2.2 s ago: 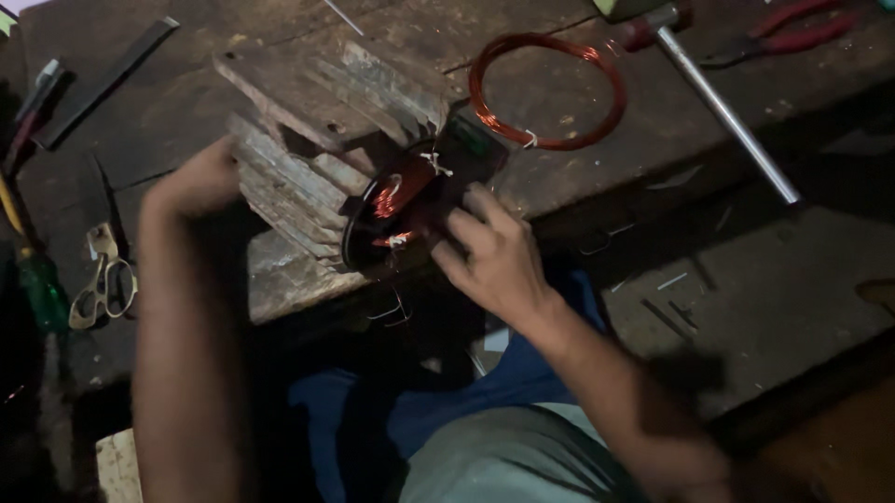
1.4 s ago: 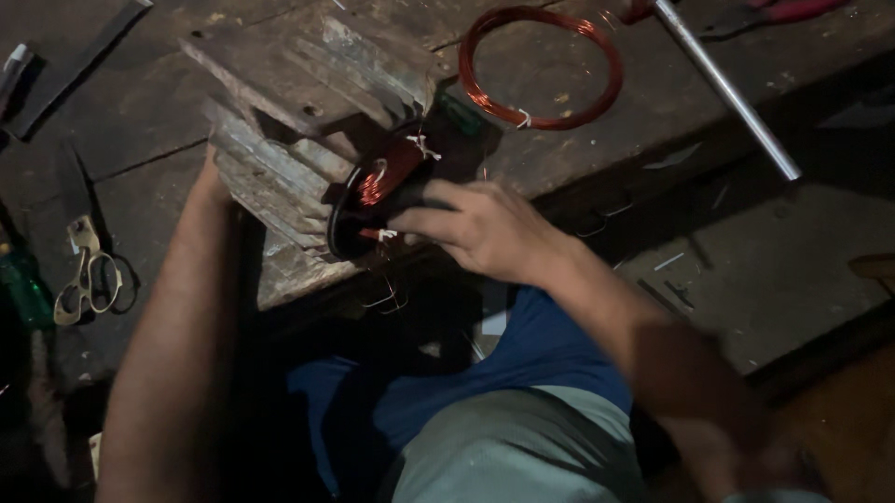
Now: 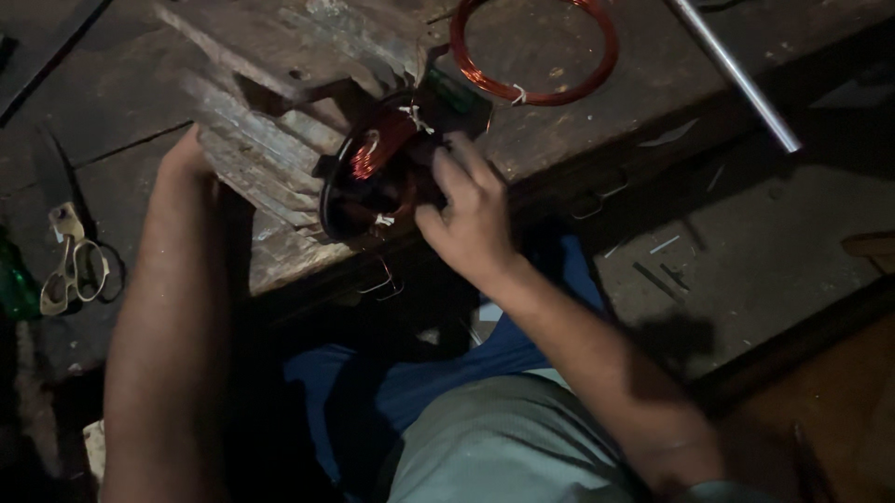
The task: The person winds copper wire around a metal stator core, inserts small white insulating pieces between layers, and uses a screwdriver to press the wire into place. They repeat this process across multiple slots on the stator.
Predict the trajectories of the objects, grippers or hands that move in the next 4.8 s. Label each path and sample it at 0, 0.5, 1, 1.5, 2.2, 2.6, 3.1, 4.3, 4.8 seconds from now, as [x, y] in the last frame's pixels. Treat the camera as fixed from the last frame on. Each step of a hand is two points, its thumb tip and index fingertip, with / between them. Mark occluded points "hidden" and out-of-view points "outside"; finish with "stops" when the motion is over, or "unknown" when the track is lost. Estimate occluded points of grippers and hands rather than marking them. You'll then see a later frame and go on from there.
left hand: [261, 111]/[275, 93] [274, 107]/[287, 91] [267, 112]/[281, 95] [285, 126]/[301, 109] [304, 128]/[319, 109] [306, 122]/[321, 106] [293, 121]/[309, 104] [307, 127]/[323, 111] [280, 121]/[296, 103]
right hand: [429, 201]/[437, 150] [394, 176]/[423, 157] [397, 185]/[429, 176] [394, 178]/[415, 155] [413, 180]/[416, 146] [396, 182]/[420, 154] [393, 185]/[419, 150] [401, 177]/[411, 141] [402, 189]/[402, 146]

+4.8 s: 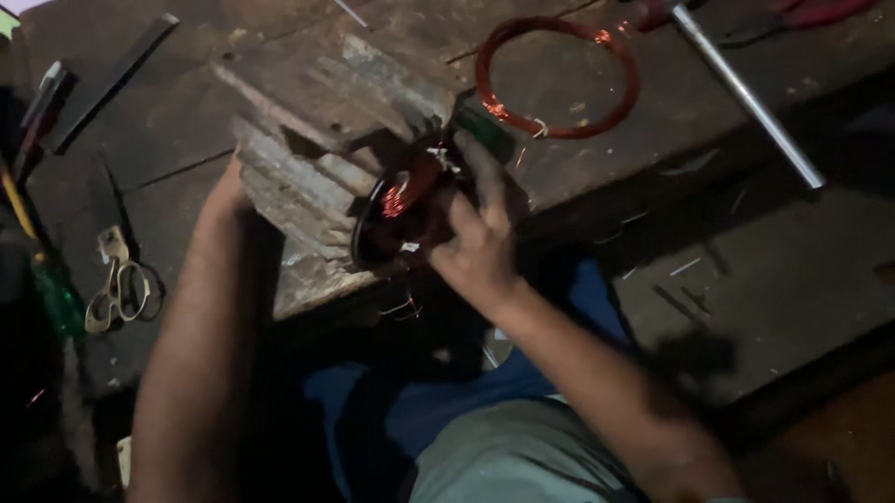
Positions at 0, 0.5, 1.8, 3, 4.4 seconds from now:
right hand: [426, 217]/[428, 178] [413, 204]/[440, 161] [424, 219]/[437, 188] [417, 205]/[442, 159] [409, 214]/[419, 180]

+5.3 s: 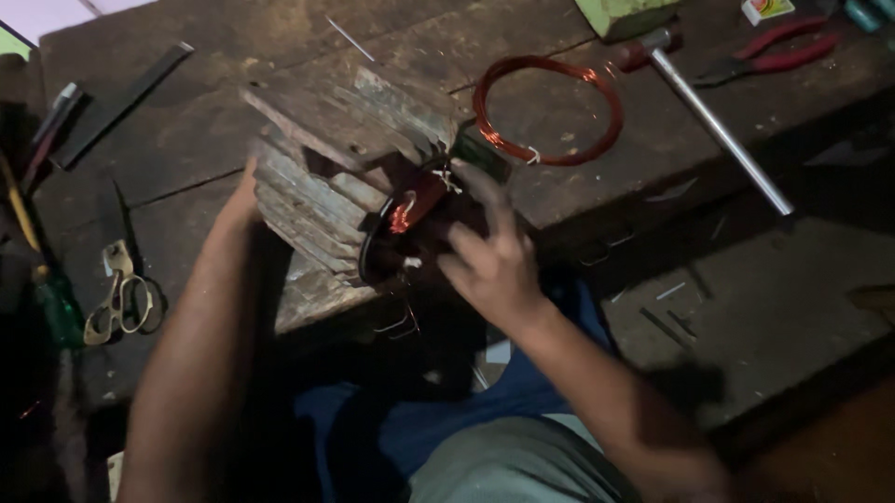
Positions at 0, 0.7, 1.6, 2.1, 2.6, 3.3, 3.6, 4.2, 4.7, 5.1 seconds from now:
finned metal motor stator with copper windings: [359, 179] [355, 173] [353, 174] [347, 178] [367, 177] [361, 156] [362, 157] [367, 153] stops
long screwdriver with green handle: [477, 152] [477, 152] [477, 152] [477, 152] [470, 142] [612, 295] [552, 263] [548, 385] [583, 331] [507, 299]
left hand: [308, 135]/[323, 133] [308, 154]/[325, 147] [305, 151]/[324, 145] [321, 151]/[341, 145] [317, 149]/[338, 144] [323, 161]/[336, 158] [322, 163]/[335, 159] [329, 158]/[342, 158] [325, 151]/[340, 148] [316, 142]/[332, 142]
right hand: [446, 257]/[451, 235] [430, 230]/[451, 201] [422, 236]/[440, 199] [439, 239]/[439, 195] [486, 154]/[489, 129] [818, 368]/[710, 368] [781, 336]/[642, 317] outside/[615, 441] [679, 432]/[667, 417] [634, 381]/[583, 355]

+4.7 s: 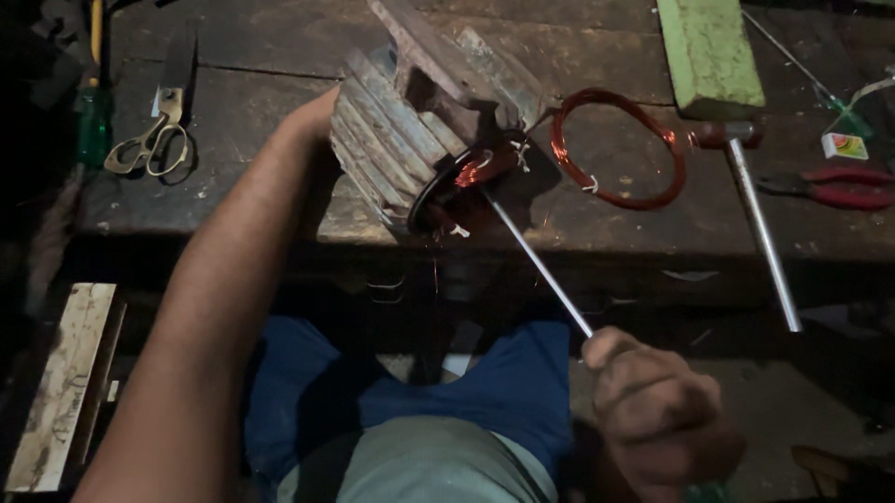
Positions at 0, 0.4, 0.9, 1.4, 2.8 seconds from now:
long screwdriver with green handle: [593, 340] [547, 272] [518, 277] [592, 291] [567, 194]
right hand: [637, 473]/[625, 459] [624, 402]/[574, 369] [531, 398]/[531, 395] [653, 406]/[633, 400] [587, 255]/[597, 229]

